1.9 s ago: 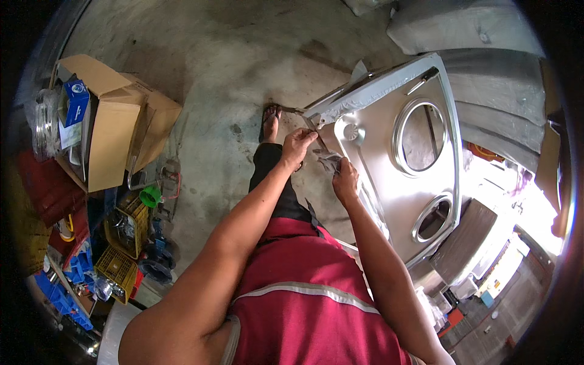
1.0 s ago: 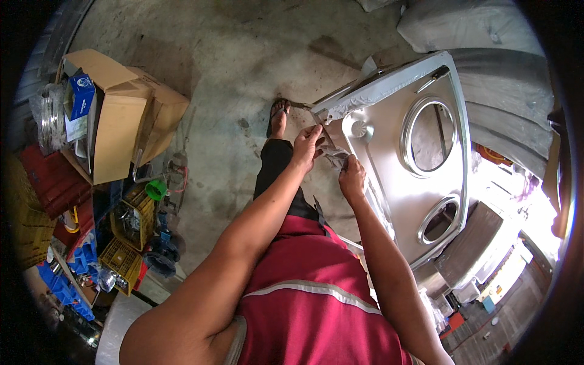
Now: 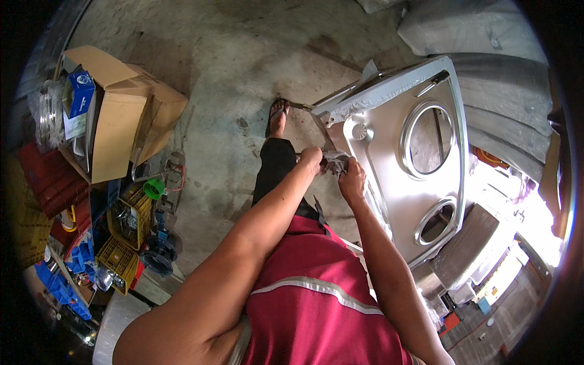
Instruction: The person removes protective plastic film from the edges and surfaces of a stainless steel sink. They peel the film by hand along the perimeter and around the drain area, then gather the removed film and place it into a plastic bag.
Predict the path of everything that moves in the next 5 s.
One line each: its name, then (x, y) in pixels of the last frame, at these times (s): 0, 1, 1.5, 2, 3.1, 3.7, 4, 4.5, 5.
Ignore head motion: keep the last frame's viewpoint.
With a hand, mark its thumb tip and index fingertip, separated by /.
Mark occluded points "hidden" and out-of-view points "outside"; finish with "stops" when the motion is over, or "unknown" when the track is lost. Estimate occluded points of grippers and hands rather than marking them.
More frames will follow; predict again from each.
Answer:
white protective plastic film: (335, 162) (338, 163) (336, 160) (334, 160) (336, 162) (336, 163) (335, 164) (337, 164) (325, 169)
left hand: (321, 149)/(322, 148) (310, 151)/(312, 150) (324, 145)/(327, 143) (323, 143)/(328, 142) (316, 158)/(322, 154) (322, 144)/(329, 147) (323, 149)/(329, 148) (325, 165)/(325, 168) (316, 172)/(318, 169)
right hand: (347, 172)/(349, 165) (328, 156)/(323, 167) (327, 158)/(329, 170) (327, 158)/(330, 170) (326, 168)/(328, 180) (327, 168)/(329, 179) (328, 169)/(329, 179) (329, 170)/(330, 178) (337, 157)/(326, 159)

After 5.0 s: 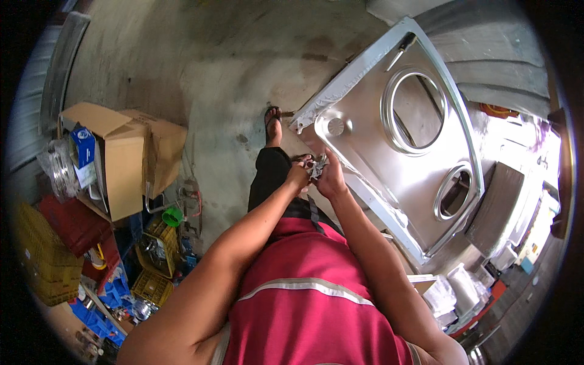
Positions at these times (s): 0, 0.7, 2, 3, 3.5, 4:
white protective plastic film: (319, 166) (322, 163) (332, 170) (341, 186) (369, 197) (360, 195)
left hand: (312, 171)/(314, 168) (313, 93)/(299, 99) (332, 81)/(313, 79) (333, 84)/(312, 78) (330, 84)/(309, 80) (328, 81)/(306, 75)
right hand: (323, 152)/(314, 155) (313, 163)/(310, 174) (344, 175)/(346, 166) (324, 194)/(330, 189) (341, 212)/(353, 206) (374, 203)/(376, 192)

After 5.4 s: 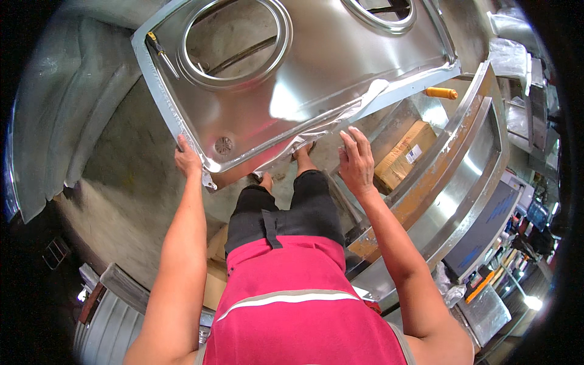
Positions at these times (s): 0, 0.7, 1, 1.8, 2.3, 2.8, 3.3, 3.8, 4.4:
white protective plastic film: (319, 132) (306, 136) (311, 138) (313, 148) (313, 143) (309, 142) (306, 150) (311, 150) (333, 116)
left hand: (180, 136)/(184, 145) (181, 134)/(183, 144) (179, 134)/(183, 142) (179, 134)/(184, 142) (181, 132)/(184, 142) (178, 132)/(181, 144) (178, 133)/(181, 143) (177, 134)/(180, 144) (168, 133)/(178, 141)
right hand: (344, 150)/(342, 133) (313, 138)/(309, 132) (315, 147)/(314, 141) (325, 161)/(323, 155) (304, 145)/(312, 150) (312, 140)/(307, 140) (312, 148)/(304, 151) (312, 147)/(305, 148) (325, 171)/(324, 169)

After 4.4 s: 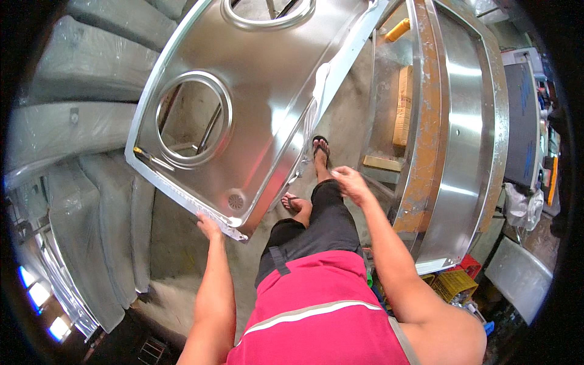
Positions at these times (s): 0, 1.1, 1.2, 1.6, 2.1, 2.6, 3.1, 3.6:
white protective plastic film: (310, 123) (307, 91) (309, 89) (311, 86) (318, 93) (313, 119) (319, 122) (305, 130)
left hand: (193, 213)/(207, 215) (318, 75)/(304, 84) (322, 74)/(311, 82) (320, 73)/(315, 79) (329, 91)/(324, 95) (344, 113)/(339, 111) (329, 143)/(317, 129) (300, 137)/(292, 140)
right hand: (332, 174)/(333, 173) (337, 57)/(343, 71) (337, 57)/(343, 69) (337, 56)/(341, 70) (336, 59)/(340, 73) (336, 60)/(341, 75) (353, 99)/(348, 116) (305, 118)/(314, 130)

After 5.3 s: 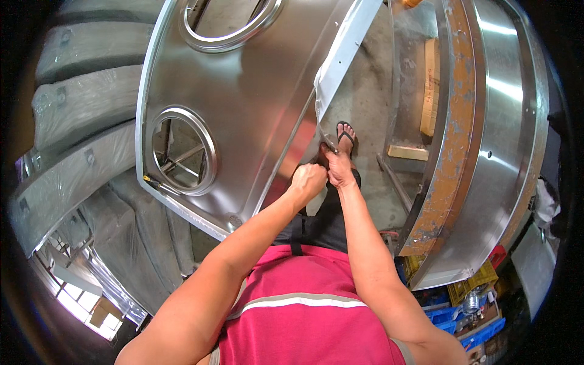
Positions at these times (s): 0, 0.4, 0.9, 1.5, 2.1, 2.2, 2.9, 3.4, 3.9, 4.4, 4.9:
white protective plastic film: (326, 141) (339, 186) (327, 82) (322, 80) (339, 57) (339, 56) (346, 69) (347, 71) (346, 70) stops
left hand: (320, 175)/(316, 177) (326, 201)/(323, 202) (377, 188)/(364, 175) (314, 80)/(312, 82) (326, 93)/(325, 90) (333, 93)/(332, 89) (311, 97)/(299, 98) (314, 111)/(303, 111) (323, 119)/(318, 119) (326, 120)/(311, 120) (324, 108)/(316, 106)
right hand: (322, 143)/(320, 135) (361, 184)/(359, 173) (373, 132)/(370, 127) (350, 86)/(347, 88) (319, 66)/(332, 83) (324, 69)/(333, 81) (346, 81)/(353, 98) (347, 84)/(353, 99) (337, 86)/(346, 104) (347, 100)/(355, 104) (329, 101)/(340, 108)

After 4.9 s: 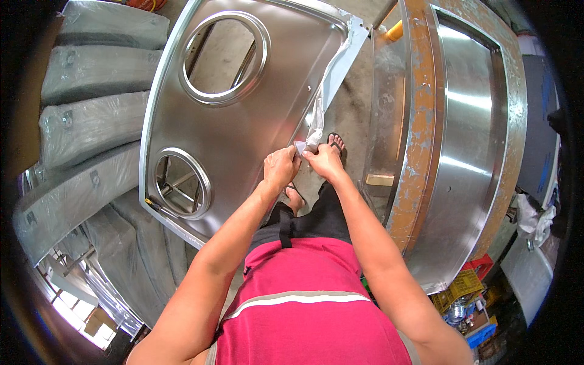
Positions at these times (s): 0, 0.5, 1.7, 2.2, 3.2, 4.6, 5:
left hand: (299, 158)/(292, 156) (305, 165)/(304, 162) (315, 175)/(313, 174) (310, 181)/(311, 171) (298, 227)/(290, 225) (268, 216)/(264, 212) (269, 217)/(265, 212)
right hand: (303, 152)/(313, 156) (299, 149)/(313, 150) (314, 160)/(317, 165) (313, 159)/(315, 165) (297, 191)/(299, 189) (290, 173)/(290, 173) (284, 174)/(281, 179)

